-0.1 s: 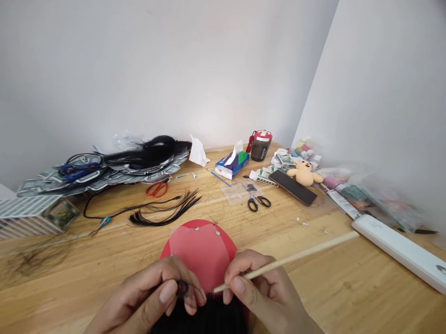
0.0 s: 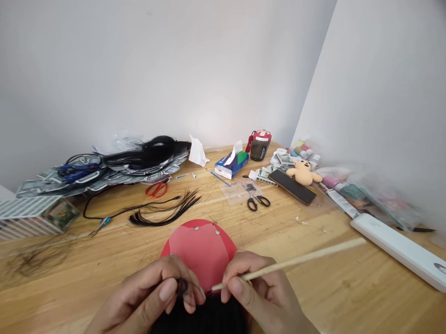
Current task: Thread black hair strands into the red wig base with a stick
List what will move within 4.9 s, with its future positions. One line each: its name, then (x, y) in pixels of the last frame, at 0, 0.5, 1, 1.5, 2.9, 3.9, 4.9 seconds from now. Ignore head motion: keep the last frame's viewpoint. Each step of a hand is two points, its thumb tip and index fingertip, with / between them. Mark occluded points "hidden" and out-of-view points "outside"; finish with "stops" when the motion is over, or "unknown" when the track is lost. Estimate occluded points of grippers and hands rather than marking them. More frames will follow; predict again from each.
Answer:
wooden hook stick: (288, 263) (286, 264) (277, 255) (274, 251) (271, 246) (296, 271) (312, 295)
left hand: (181, 272)/(191, 284) (172, 273)/(181, 306) (173, 276)/(179, 315) (173, 282)/(180, 318) (175, 286)/(185, 316) (166, 282)/(174, 318) (171, 287)/(180, 319)
right hand: (226, 277)/(221, 298) (225, 277)/(220, 300) (227, 270)/(225, 291) (228, 270)/(227, 295) (228, 262)/(230, 288) (237, 277)/(224, 296) (234, 280)/(221, 296)

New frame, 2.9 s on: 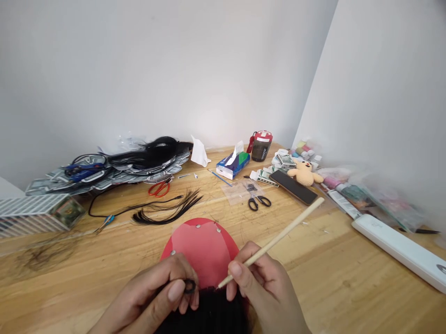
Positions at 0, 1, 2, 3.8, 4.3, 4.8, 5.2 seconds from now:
wooden hook stick: (270, 243) (294, 266) (309, 289) (327, 306) (315, 294) (304, 284) (287, 268)
small looped bundle of black hair: (188, 287) (180, 284) (184, 288) hidden hidden (175, 265) (176, 264)
left hand: (177, 279)/(187, 309) (169, 275)/(177, 310) (174, 279)/(182, 311) unknown
right hand: (228, 257)/(231, 284) (237, 272)/(224, 291) (234, 275)/(222, 290) (233, 277)/(220, 293) (234, 271)/(221, 285) (232, 275)/(219, 283) (233, 274)/(220, 288)

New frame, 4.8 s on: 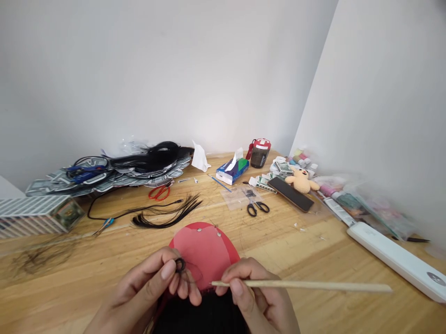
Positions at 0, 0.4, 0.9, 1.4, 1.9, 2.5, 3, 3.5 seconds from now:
wooden hook stick: (301, 285) (286, 270) (276, 256) (271, 251) (272, 248) (286, 255) (306, 213) (252, 321)
small looped bundle of black hair: (179, 266) (180, 265) (183, 268) (186, 272) (188, 276) (155, 238) (126, 234) (176, 266)
left hand: (174, 259)/(179, 286) (174, 262)/(176, 292) (178, 263)/(180, 297) (181, 263)/(183, 303) (187, 248)/(192, 274) (150, 239)/(161, 233) (123, 234)/(141, 236) (168, 270)/(188, 253)
right hand: (234, 276)/(221, 285) (234, 275)/(221, 290) (233, 267)/(225, 293) (231, 264)/(230, 290) (232, 260)/(232, 287) (236, 256)/(231, 279) (239, 206)/(236, 218) (230, 290)/(239, 311)

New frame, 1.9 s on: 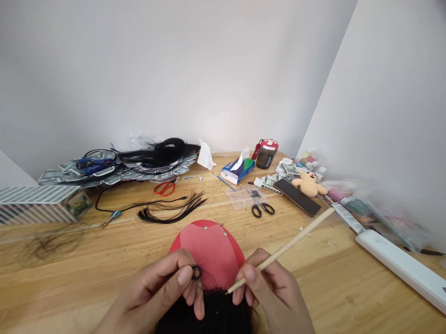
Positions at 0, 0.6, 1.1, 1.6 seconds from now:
wooden hook stick: (281, 250) (297, 258) (324, 217) (259, 324)
small looped bundle of black hair: (196, 273) (164, 233) (137, 227) (184, 262)
left hand: (197, 245)/(199, 271) (160, 234)/(169, 229) (134, 227)/(150, 230) (177, 265)/(196, 250)
right hand: (240, 260)/(238, 287) (245, 256)/(237, 279) (251, 205)/(246, 218) (236, 290)/(246, 313)

